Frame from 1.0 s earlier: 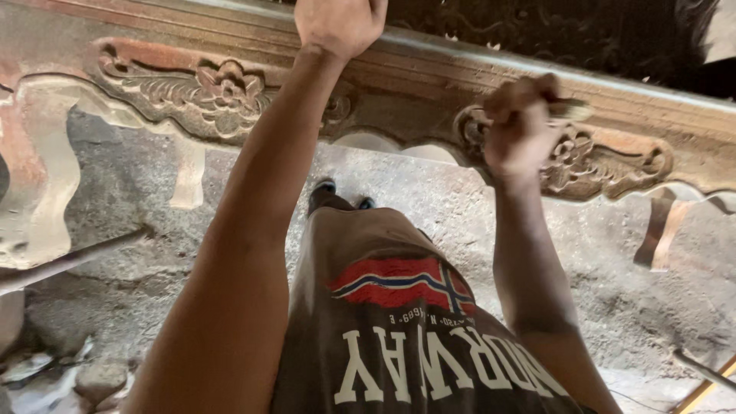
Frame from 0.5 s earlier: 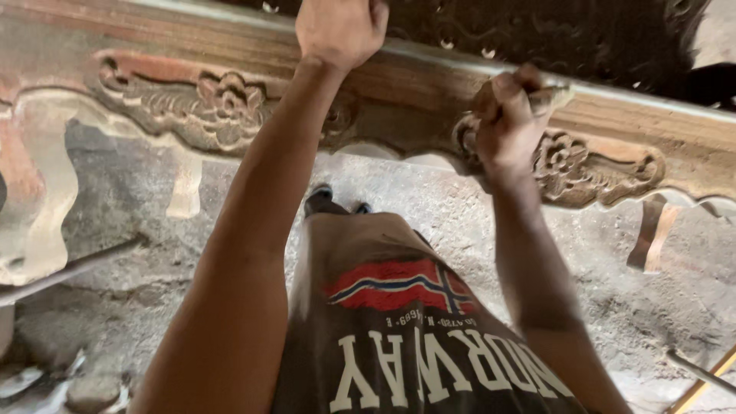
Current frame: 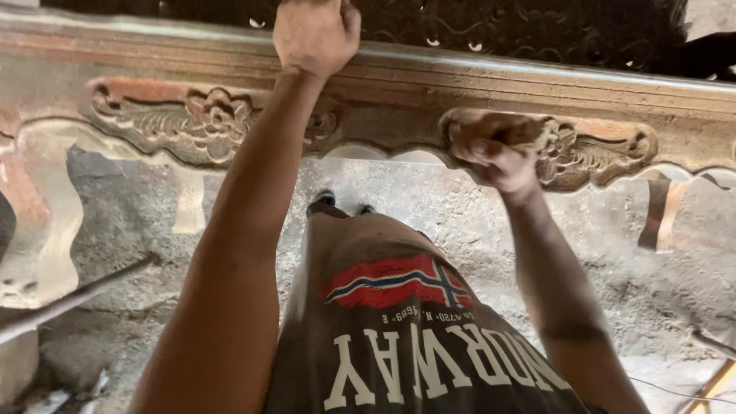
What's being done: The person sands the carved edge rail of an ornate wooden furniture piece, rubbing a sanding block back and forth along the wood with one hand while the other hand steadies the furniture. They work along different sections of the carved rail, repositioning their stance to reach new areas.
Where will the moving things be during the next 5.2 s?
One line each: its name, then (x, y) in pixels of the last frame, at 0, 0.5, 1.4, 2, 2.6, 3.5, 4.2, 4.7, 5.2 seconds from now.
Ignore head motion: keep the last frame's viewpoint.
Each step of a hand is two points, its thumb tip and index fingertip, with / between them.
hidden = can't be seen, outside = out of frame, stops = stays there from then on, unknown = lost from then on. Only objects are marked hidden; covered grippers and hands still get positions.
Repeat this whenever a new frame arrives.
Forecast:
worn sanding block: (520, 133) (564, 185) (559, 164) (410, 75) (450, 58) (416, 57) (453, 65) (440, 68) (478, 75)
right hand: (489, 144)/(497, 154) (549, 167)/(553, 169) (525, 143)/(538, 139) (393, 79)/(397, 94) (427, 67)/(422, 86) (390, 67)/(391, 94) (416, 68)/(424, 77) (420, 67)/(421, 90) (429, 72)/(428, 89)

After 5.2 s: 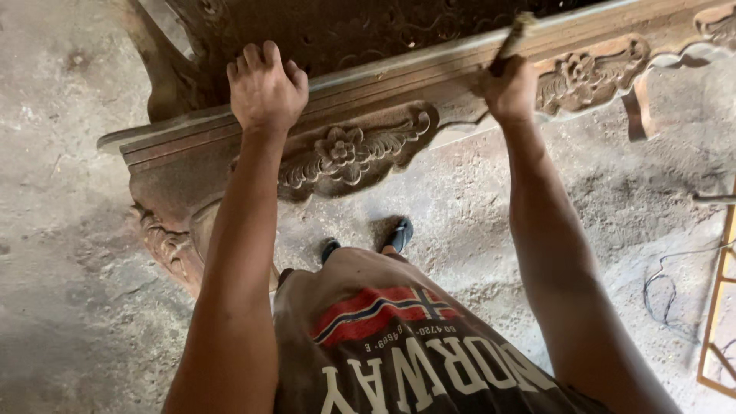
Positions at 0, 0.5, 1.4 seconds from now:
worn sanding block: (509, 45) (474, 59) (481, 77)
right hand: (467, 57)/(466, 72) (465, 60)/(477, 71) (472, 80)/(476, 85)

